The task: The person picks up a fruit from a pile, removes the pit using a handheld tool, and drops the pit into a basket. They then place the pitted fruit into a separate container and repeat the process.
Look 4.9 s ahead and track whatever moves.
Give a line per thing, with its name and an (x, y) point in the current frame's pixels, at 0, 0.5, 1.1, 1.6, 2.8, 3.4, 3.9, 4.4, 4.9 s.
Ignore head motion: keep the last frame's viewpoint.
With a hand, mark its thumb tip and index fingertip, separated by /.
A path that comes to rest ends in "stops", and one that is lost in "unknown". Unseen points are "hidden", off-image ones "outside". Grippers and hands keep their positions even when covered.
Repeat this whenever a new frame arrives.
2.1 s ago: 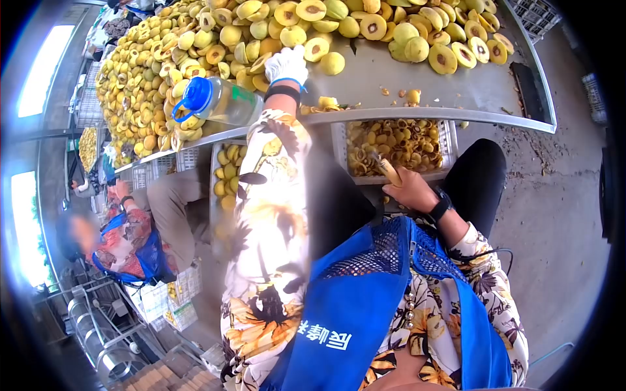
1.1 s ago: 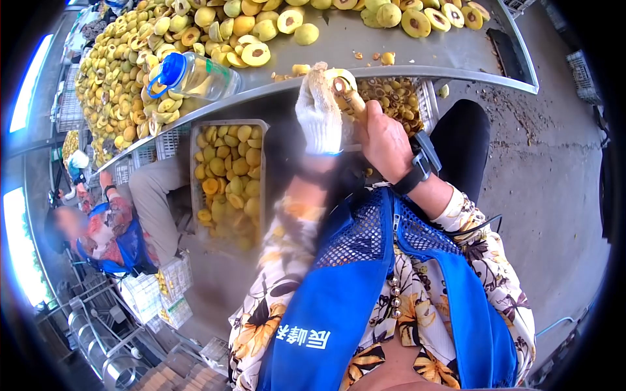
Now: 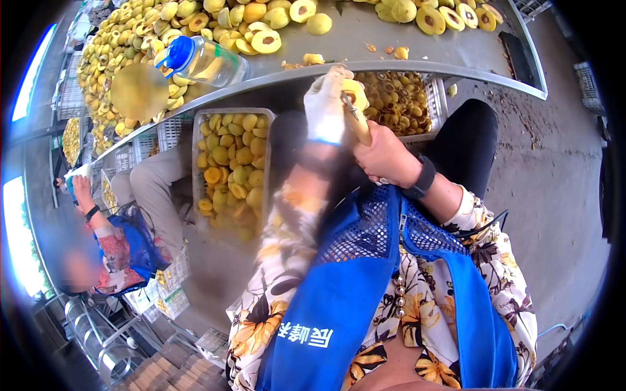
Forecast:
wooden-handled pitting tool: (358, 121) (345, 114) (319, 131) (361, 122) (417, 86) (526, 55) (530, 56) (519, 45) (513, 39)
smartphone: (517, 59) (517, 59) (517, 59) (517, 59) (517, 59) (514, 50) (508, 56) (506, 47) (507, 43)
yellow peach half: (353, 96) (338, 88) (288, 101) hidden hidden hidden hidden hidden hidden
yellow peach half: (266, 41) (266, 41) (266, 41) (264, 42) (361, 117) (357, 130) (373, 128) stops
left hand: (341, 68)/(350, 78) (317, 68)/(333, 75) (258, 92)/(276, 93) (260, 46)/(254, 40) (361, 95)/(379, 104) (368, 98)/(384, 110) (393, 98)/(402, 110) (391, 96)/(401, 107) (388, 95)/(402, 108)
right hand: (355, 145)/(353, 140) (347, 143)/(341, 138) (326, 153)/(319, 151) (361, 145)/(367, 145) (421, 101)/(423, 95) (526, 69)/(526, 67) (518, 59)/(528, 68) (504, 48)/(521, 56) (501, 48)/(528, 54)

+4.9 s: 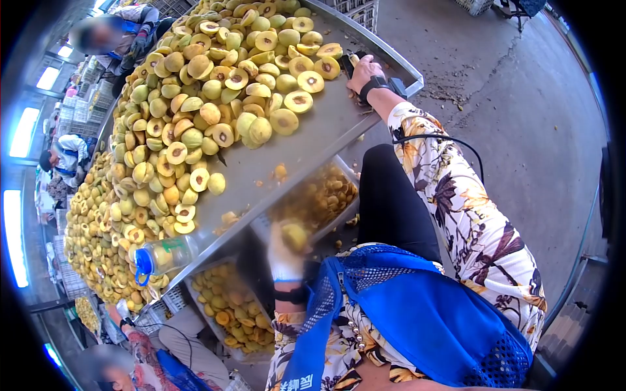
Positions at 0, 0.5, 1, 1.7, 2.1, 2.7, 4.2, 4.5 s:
wooden-handled pitting tool: (353, 61) (333, 69) (349, 71) (273, 211) (270, 235) (279, 246) (269, 241) (269, 240)
smartphone: (352, 68) (370, 71) stops
yellow peach half: (294, 236) (299, 237) (293, 240) (265, 235) (254, 245) (263, 248) (259, 243) (253, 243)
left hand: (275, 225)/(292, 223) (278, 227)/(295, 224) (275, 232)/(288, 227) (242, 233)/(254, 219) (237, 244)/(241, 231) (248, 239)/(255, 233) (238, 240)/(252, 230) (235, 246)/(245, 232)
right hand: (350, 81)/(374, 58) (342, 87)/(344, 80) (355, 82)/(358, 70) (271, 231)/(277, 213) (287, 246)/(288, 239) (298, 257)/(295, 251) (285, 250)/(281, 241) (284, 251)/(286, 243)

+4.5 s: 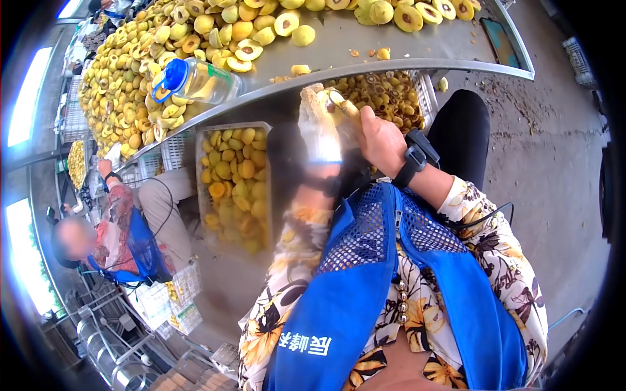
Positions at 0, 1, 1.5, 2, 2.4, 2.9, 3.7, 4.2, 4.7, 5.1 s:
wooden-handled pitting tool: (349, 109) (347, 121) (349, 130) (342, 135) (347, 136) (350, 138) (351, 143) (351, 145) (349, 150) (347, 149)
yellow peach half: (332, 102) (340, 112) (338, 119) (334, 123) (337, 125) (342, 126) (345, 126) (339, 127) stops
left hand: (306, 94)/(324, 88) (332, 96)/(339, 96) (333, 99)/(336, 98) (320, 104)/(329, 106) (327, 105)/(333, 107) (330, 108)/(338, 111) (340, 107)/(341, 109) (321, 108)/(332, 112) (328, 113)/(335, 115) (324, 113)/(336, 117)
right hand: (359, 131)/(367, 123) (358, 146)/(363, 136) (351, 150)/(355, 147) (350, 153)/(353, 145) (355, 150)/(358, 141) (357, 156)/(362, 146) (352, 163)/(357, 166) (351, 156)/(356, 145) (352, 164)/(356, 151) (349, 162)/(352, 149)

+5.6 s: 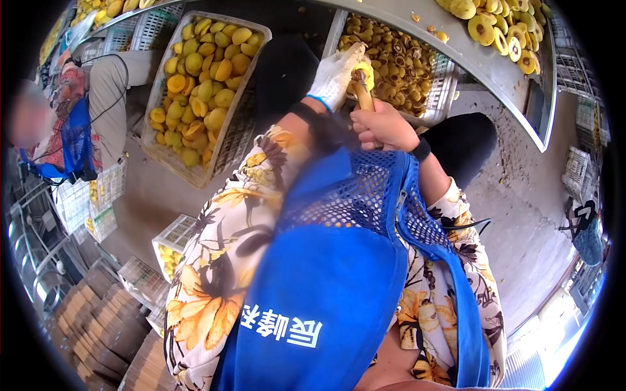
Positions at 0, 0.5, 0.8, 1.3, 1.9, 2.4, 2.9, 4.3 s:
wooden-handled pitting tool: (364, 97) (358, 102) (358, 95) (383, 83) (385, 91) (409, 59) (387, 59) (374, 82)
yellow peach half: (362, 75) (363, 80) (368, 75) (268, 58) hidden hidden hidden hidden
yellow peach half: outside outside outside outside outside outside (369, 39) hidden
left hand: (360, 53)/(365, 63) (358, 50)/(363, 61) (360, 46)/(366, 58) (246, 39)/(267, 43) outside outside (356, 3)/(383, 20) outside
right hand: (353, 116)/(354, 112) (357, 119)/(364, 111) (349, 114)/(355, 112) (369, 95)/(374, 95) (375, 105)/(391, 95) (404, 75)/(417, 66) (385, 81)/(398, 81) (375, 96)/(380, 86)

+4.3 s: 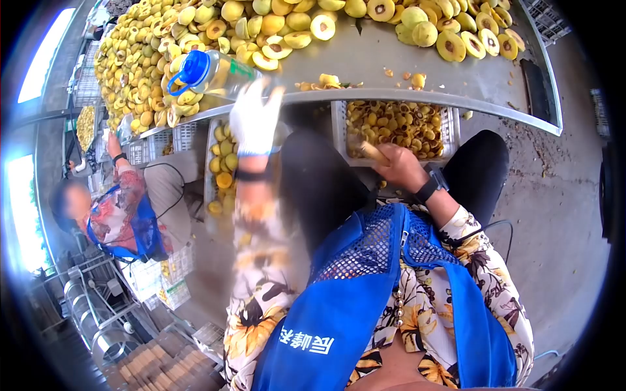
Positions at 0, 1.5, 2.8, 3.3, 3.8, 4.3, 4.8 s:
wooden-handled pitting tool: (373, 152) (381, 155) (364, 168) (370, 174) (362, 177) (343, 158) (372, 152)
yellow peach half: (296, 40) (364, 140) (356, 140) (359, 152) (357, 155) (243, 182) hidden
left hand: (281, 89)/(267, 82) (344, 125)/(358, 123) (346, 120)/(354, 122) (342, 124)/(353, 135) (347, 129)/(358, 137) (226, 177)/(240, 173) (282, 68)/(271, 59)
right hand: (377, 166)/(379, 154) (384, 177)/(393, 166) (360, 183)/(365, 179) (370, 188)/(372, 179) (359, 197)/(357, 189) (342, 179)/(341, 175) (367, 165)/(375, 163)

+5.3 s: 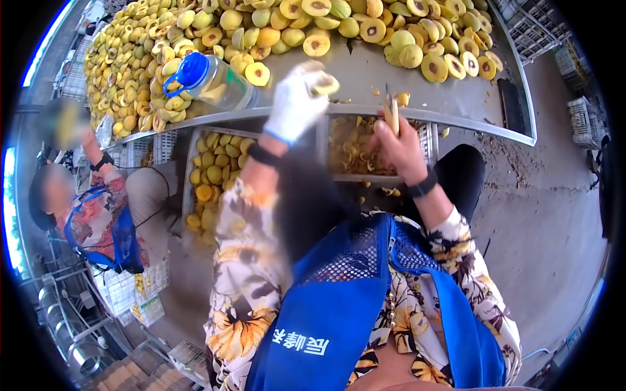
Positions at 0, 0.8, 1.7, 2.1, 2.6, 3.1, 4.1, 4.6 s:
wooden-handled pitting tool: (391, 113) (378, 137) (368, 156) (365, 170) (361, 177) (358, 181) (361, 168) (381, 149)
yellow peach half: (324, 86) (354, 154) (345, 157) (347, 154) (349, 156) (351, 157) hidden hidden
yellow peach half: (257, 73) (257, 73) (257, 73) (257, 73) (257, 73) (257, 73) (255, 63) (259, 60)
left hand: (323, 90)/(328, 80) (342, 148)/(349, 143) (331, 145)/(342, 145) (331, 145)/(343, 138) (338, 137)/(354, 141) (346, 140)/(351, 142) (270, 70)/(269, 64) (282, 71)/(277, 64)
right hand: (377, 127)/(376, 118) (362, 156)/(366, 148) (365, 175)/(372, 161) (361, 187)/(375, 180) (358, 192)/(366, 187) (353, 197)/(355, 194) (361, 183)/(367, 170) (373, 164)/(382, 148)

